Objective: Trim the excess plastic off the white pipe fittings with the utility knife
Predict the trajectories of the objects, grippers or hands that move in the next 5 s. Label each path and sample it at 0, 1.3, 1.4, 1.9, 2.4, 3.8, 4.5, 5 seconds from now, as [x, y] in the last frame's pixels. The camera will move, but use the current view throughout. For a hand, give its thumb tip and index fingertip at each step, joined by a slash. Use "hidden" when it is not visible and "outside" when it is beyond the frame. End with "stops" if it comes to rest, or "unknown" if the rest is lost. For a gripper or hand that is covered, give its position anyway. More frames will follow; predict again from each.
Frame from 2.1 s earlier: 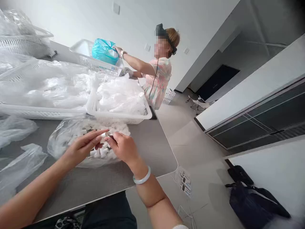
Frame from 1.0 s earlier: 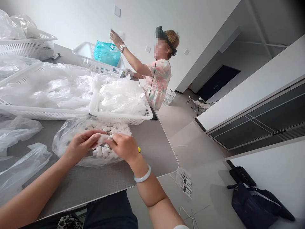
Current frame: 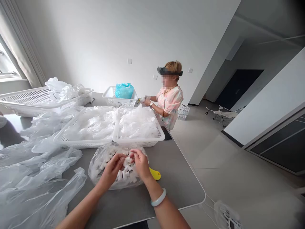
white plastic pipe fitting: [129, 156] [124, 159] [123, 158] [133, 146] [131, 149] hidden hidden hidden
small clear plastic bag: hidden [82, 121] [84, 120] [116, 156] [122, 166] [123, 165] [126, 121] [129, 123]
left hand: [125, 158]/[124, 159] [82, 121]/[78, 122] [84, 121]/[79, 121] [105, 150]/[98, 149] [119, 165]/[120, 160] [108, 162]/[116, 163] [132, 121]/[131, 118] [121, 121]/[124, 116]
right hand: [131, 152]/[125, 154] [120, 162]/[119, 157] [118, 159]/[118, 156] [133, 147]/[131, 147] [132, 150]/[131, 150] [128, 167]/[132, 163] [124, 122]/[126, 121] [134, 123]/[131, 119]

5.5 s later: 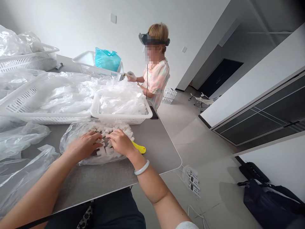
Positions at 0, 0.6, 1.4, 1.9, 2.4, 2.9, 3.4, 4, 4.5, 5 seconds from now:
white plastic pipe fitting: hidden [106, 141] [101, 143] [102, 139] [105, 137] [100, 133] [100, 134] [100, 136] [99, 135] [98, 134]
left hand: [101, 142]/[101, 142] [100, 142]/[102, 144] [100, 143]/[103, 143] [98, 140]/[105, 137] [98, 140]/[106, 135] [95, 135]/[102, 132] [97, 139]/[108, 133] [96, 138]/[103, 135] [99, 136]/[103, 132] [99, 129]/[98, 130]
right hand: [110, 139]/[102, 140] [111, 141]/[104, 142] [102, 144]/[99, 146] [110, 142]/[103, 149] [101, 147]/[95, 155] [109, 142]/[102, 146] [100, 146]/[90, 147] [105, 145]/[98, 149] [99, 146]/[92, 149] [109, 139]/[98, 134]

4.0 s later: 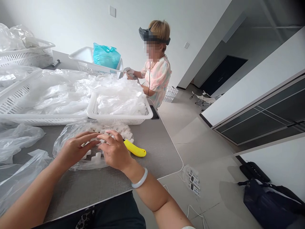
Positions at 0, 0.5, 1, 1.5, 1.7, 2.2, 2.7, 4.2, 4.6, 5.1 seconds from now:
white plastic pipe fitting: [97, 137] [96, 137] [95, 136] [98, 138] [90, 132] [95, 134] [96, 133] [95, 136] [93, 131] [96, 136]
left hand: [93, 140]/[101, 137] [95, 138]/[100, 134] [96, 131]/[95, 131] [99, 139]/[99, 136] [93, 133]/[92, 131] [94, 130]/[97, 128] [98, 136]/[97, 131] [96, 136]/[100, 130] [95, 136]/[97, 128] [97, 138]/[98, 135]
right hand: [103, 147]/[96, 151] [95, 149]/[88, 153] [107, 141]/[95, 136] [96, 151]/[91, 142] [107, 138]/[104, 135] [103, 148]/[94, 152] [101, 147]/[94, 155] [104, 147]/[95, 154] [114, 132]/[108, 133] [126, 142]/[122, 139]

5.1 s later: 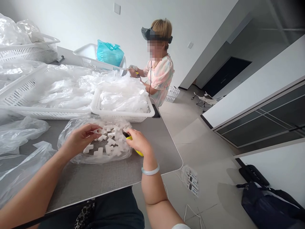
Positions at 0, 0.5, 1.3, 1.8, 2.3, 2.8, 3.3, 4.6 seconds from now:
yellow and black utility knife: [133, 144] [124, 140] stops
left hand: [100, 133]/[101, 131] [102, 136]/[106, 131] [102, 136]/[106, 134] [101, 137]/[105, 132] [103, 137]/[105, 134] [102, 136]/[108, 130] [100, 136]/[108, 130] [101, 137]/[101, 132]
right hand: [127, 139]/[123, 136] [111, 136]/[107, 136] [100, 138]/[109, 140] [98, 139]/[109, 143] [100, 137]/[109, 142] [99, 137]/[111, 142] [102, 137]/[111, 142] [98, 138]/[112, 142]

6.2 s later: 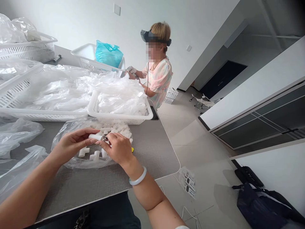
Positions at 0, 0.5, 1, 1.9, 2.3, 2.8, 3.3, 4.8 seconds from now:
yellow and black utility knife: [120, 144] [119, 144] [118, 144] [119, 145] [119, 145] [117, 147] [110, 167] [115, 147]
left hand: [95, 138]/[99, 133] [95, 135]/[98, 140] [93, 135]/[91, 144] [92, 135]/[98, 139] [98, 136]/[101, 133] [98, 136]/[96, 133] [98, 138]/[98, 127] [96, 140]/[102, 137]
right hand: [92, 145]/[107, 145] [91, 144]/[106, 144] [90, 143]/[102, 141] [92, 143]/[106, 143] [98, 140]/[107, 143] [94, 142]/[104, 143] [95, 137]/[99, 147] [96, 143]/[100, 142]

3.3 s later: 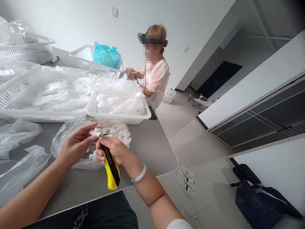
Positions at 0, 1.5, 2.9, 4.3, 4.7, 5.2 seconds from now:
yellow and black utility knife: [110, 165] [115, 146] [115, 148] [109, 168] [110, 170] [112, 167]
left hand: [97, 138]/[97, 127] [96, 139]/[102, 137] [90, 139]/[98, 133] [98, 137]/[98, 131] [98, 137]/[97, 133] [99, 137]/[97, 134]
right hand: [95, 137]/[98, 146] [95, 142]/[100, 141] [96, 144]/[102, 147] [91, 138]/[97, 148] [95, 140]/[97, 147] [100, 136]/[102, 141]

